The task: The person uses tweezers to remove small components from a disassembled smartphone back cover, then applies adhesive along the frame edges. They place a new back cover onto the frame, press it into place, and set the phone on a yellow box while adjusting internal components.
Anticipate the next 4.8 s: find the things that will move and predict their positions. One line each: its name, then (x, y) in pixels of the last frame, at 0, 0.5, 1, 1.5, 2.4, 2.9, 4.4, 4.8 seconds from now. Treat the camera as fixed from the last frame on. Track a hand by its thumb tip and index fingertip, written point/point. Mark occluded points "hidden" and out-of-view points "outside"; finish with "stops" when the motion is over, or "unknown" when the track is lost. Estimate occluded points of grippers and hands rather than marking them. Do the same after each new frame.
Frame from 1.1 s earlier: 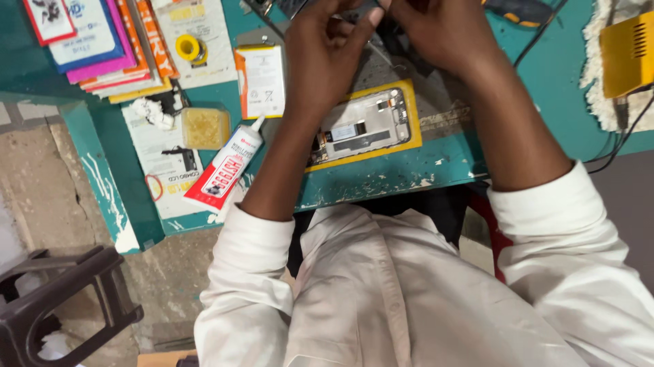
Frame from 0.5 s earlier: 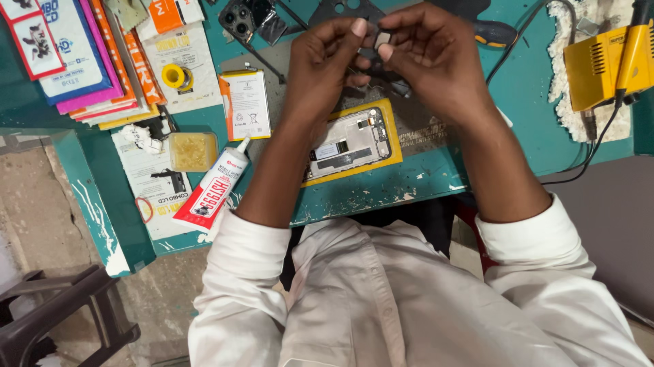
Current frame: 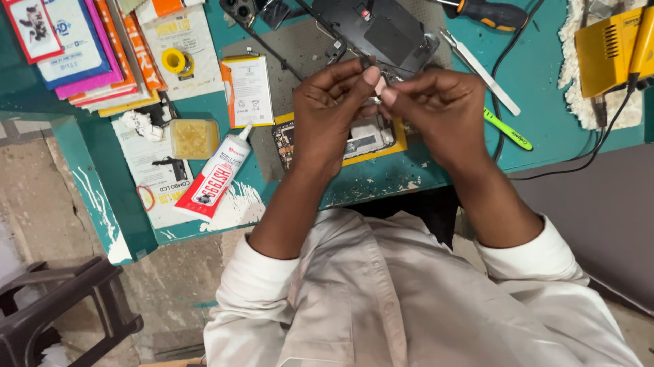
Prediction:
white and orange phone battery: (248, 92) (248, 92) (248, 92) (248, 92) (248, 92) (248, 92) (361, 104) (386, 98)
small dark phone component: (376, 77) (389, 116) (386, 124) (387, 121) (388, 121) (389, 119) hidden hidden
left hand: (374, 76)/(372, 61) (391, 106)/(369, 60) (368, 161)/(368, 138) (359, 160)/(373, 141) (356, 160)/(372, 142) (363, 159)/(361, 139) (326, 151)/(305, 124) (356, 190)/(347, 152)
right hand: (389, 97)/(393, 89) (393, 137)/(393, 65) (397, 153)/(381, 108) (405, 153)/(386, 139) (402, 148)/(391, 130) (401, 139)/(399, 125) (371, 151)/(359, 112) (401, 137)/(381, 100)

